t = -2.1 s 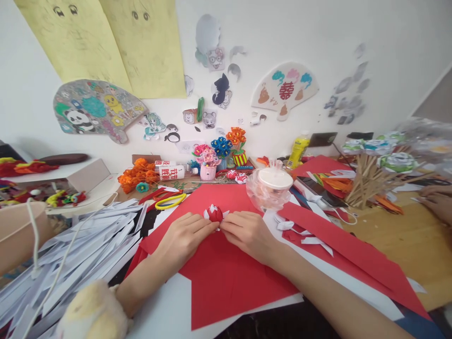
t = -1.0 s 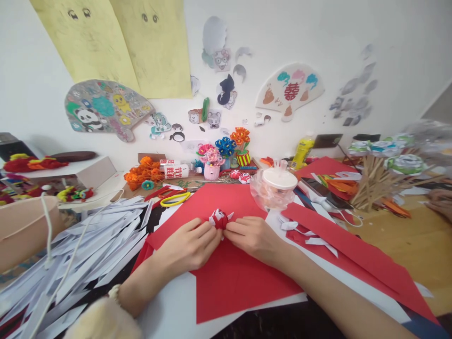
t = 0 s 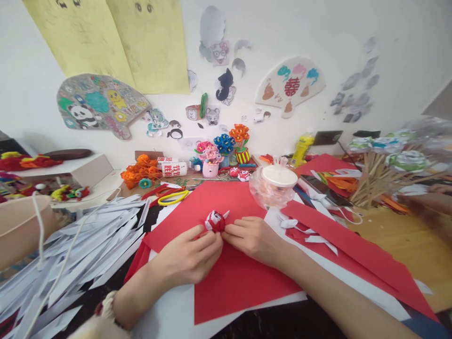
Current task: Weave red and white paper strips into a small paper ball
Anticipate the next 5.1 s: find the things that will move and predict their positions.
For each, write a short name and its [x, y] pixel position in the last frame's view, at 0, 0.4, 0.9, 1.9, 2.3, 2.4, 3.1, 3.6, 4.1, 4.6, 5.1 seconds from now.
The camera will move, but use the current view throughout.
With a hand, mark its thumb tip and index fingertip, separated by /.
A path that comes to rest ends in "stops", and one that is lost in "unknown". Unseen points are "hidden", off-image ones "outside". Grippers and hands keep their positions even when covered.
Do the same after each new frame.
left hand: [217, 248]/[220, 247] [217, 240]/[216, 245] [218, 224]/[216, 230] [217, 224]/[219, 230] [213, 220]/[217, 226] [214, 219]/[217, 223] [215, 216]/[214, 227] [213, 214]/[212, 223] [218, 221]/[218, 226] [217, 222]/[219, 228] [215, 218]/[214, 227]
right hand: [226, 236]/[229, 241] [226, 235]/[231, 242] [224, 229]/[223, 231] [229, 220]/[224, 226] [227, 217]/[227, 223] [226, 220]/[231, 223] [227, 230]/[228, 240] [226, 232]/[228, 240] [230, 227]/[228, 236] [230, 230]/[226, 238] [228, 232]/[223, 237]

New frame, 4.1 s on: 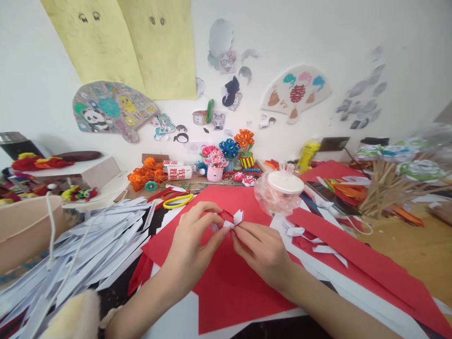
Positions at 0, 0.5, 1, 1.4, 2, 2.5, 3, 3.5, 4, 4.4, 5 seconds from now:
red and white woven paper ball: [225, 225] [226, 225] [222, 230] [223, 230] [221, 234] [223, 233] [217, 237] [218, 226] [222, 224] [233, 220] [235, 211]
left hand: [224, 226]/[225, 231] [224, 227]/[225, 233] [221, 223]/[220, 232] [219, 223]/[221, 233] [221, 227]/[220, 237] [223, 225]/[221, 235] [224, 223]/[217, 235] [216, 221]/[212, 229] [225, 231]/[229, 242] [224, 228]/[237, 239] [225, 223]/[224, 200]
right hand: [237, 233]/[234, 242] [236, 236]/[232, 244] [234, 237]/[230, 243] [234, 238]/[231, 245] [231, 243]/[227, 248] [230, 239]/[231, 251] [229, 241]/[228, 250] [222, 240]/[221, 237] [231, 221]/[221, 215] [234, 228]/[227, 209] [239, 201]/[224, 204]

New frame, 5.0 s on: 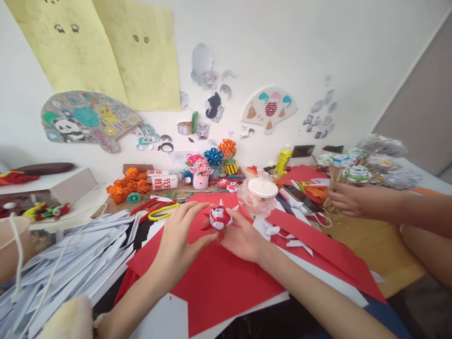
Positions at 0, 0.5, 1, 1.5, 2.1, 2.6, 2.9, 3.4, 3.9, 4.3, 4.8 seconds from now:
red and white woven paper ball: [220, 218] [205, 222] [196, 221] [200, 229] [199, 229] [198, 229] [198, 226] [198, 224] [198, 231] [203, 234] [205, 227]
left hand: [211, 230]/[209, 209] [206, 229]/[204, 214] [200, 227]/[194, 208] [204, 234]/[203, 218] [205, 233]/[202, 220] [204, 232]/[202, 219] [203, 229]/[203, 217] [201, 230]/[203, 215] [199, 233]/[205, 221] [202, 237]/[206, 223] [205, 236]/[200, 233]
right hand: [223, 208]/[209, 213] [209, 211]/[193, 219] [212, 221]/[214, 218] [213, 228]/[217, 236] [213, 230]/[216, 239] [212, 231]/[214, 240] [213, 226]/[215, 235] [210, 229]/[213, 239] [206, 237]/[209, 246] [206, 230]/[202, 217] [209, 227]/[210, 217]

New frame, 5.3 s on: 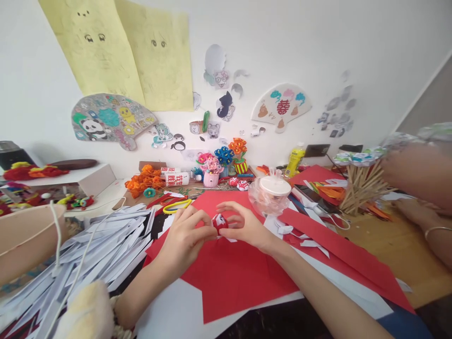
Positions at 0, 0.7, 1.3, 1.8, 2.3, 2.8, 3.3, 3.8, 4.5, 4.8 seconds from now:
red and white woven paper ball: [220, 223] [224, 232] [216, 224] [217, 225] [213, 230] [213, 229] [214, 230] [217, 225] stops
left hand: [208, 228]/[218, 238] [216, 238]/[218, 246] [214, 220]/[212, 229] [216, 220]/[211, 231] [212, 219]/[210, 230] [210, 217]/[208, 228] [208, 217]/[207, 228] [217, 224]/[215, 226] [217, 224]/[214, 229] [216, 226]/[216, 230]
right hand: [219, 234]/[218, 210] [219, 243]/[214, 232] [222, 220]/[229, 208] [221, 228]/[225, 238] [224, 230]/[225, 242] [222, 229]/[224, 238] [223, 232]/[225, 243] [227, 227]/[228, 239] [227, 227]/[230, 242] [226, 230]/[230, 246]

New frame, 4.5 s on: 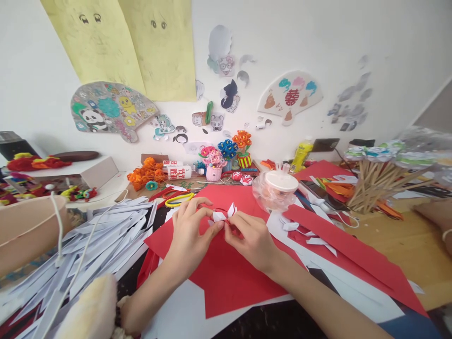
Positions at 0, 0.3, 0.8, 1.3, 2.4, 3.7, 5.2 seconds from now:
red and white woven paper ball: [220, 218] [218, 221] [219, 221] [218, 224] [216, 207] [214, 208] [218, 214]
left hand: [220, 218]/[217, 223] [219, 221]/[218, 225] [219, 215]/[219, 226] [217, 213]/[214, 222] [217, 216]/[216, 200] [217, 218]/[211, 203] [219, 223]/[215, 209]
right hand: [230, 222]/[233, 238] [229, 225]/[233, 241] [228, 227]/[228, 240] [227, 228]/[227, 241] [231, 214]/[225, 217] [231, 218]/[224, 209] [233, 216]/[236, 226]

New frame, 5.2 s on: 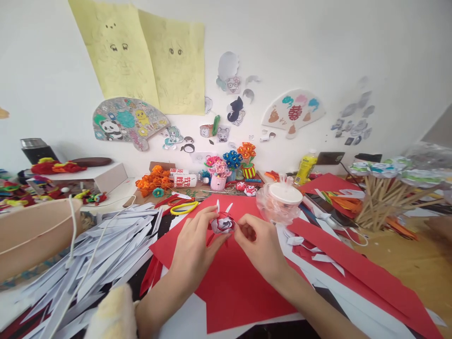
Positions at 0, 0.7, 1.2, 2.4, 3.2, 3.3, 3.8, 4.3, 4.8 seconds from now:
red and white woven paper ball: [223, 223] [224, 224] [226, 225] [225, 225] [223, 222] [224, 222] [222, 235] stops
left hand: [223, 232]/[220, 218] [225, 232]/[224, 222] [225, 232]/[226, 223] [230, 230]/[228, 221] [225, 226]/[223, 220] [220, 223]/[214, 216] [226, 227]/[217, 239] [225, 227]/[218, 237] [223, 230]/[215, 241]
right hand: [237, 226]/[241, 237] [236, 232]/[241, 242] [234, 229]/[238, 242] [235, 222]/[240, 208] [233, 225]/[235, 227] [235, 224]/[235, 230] [233, 234]/[229, 242] stops

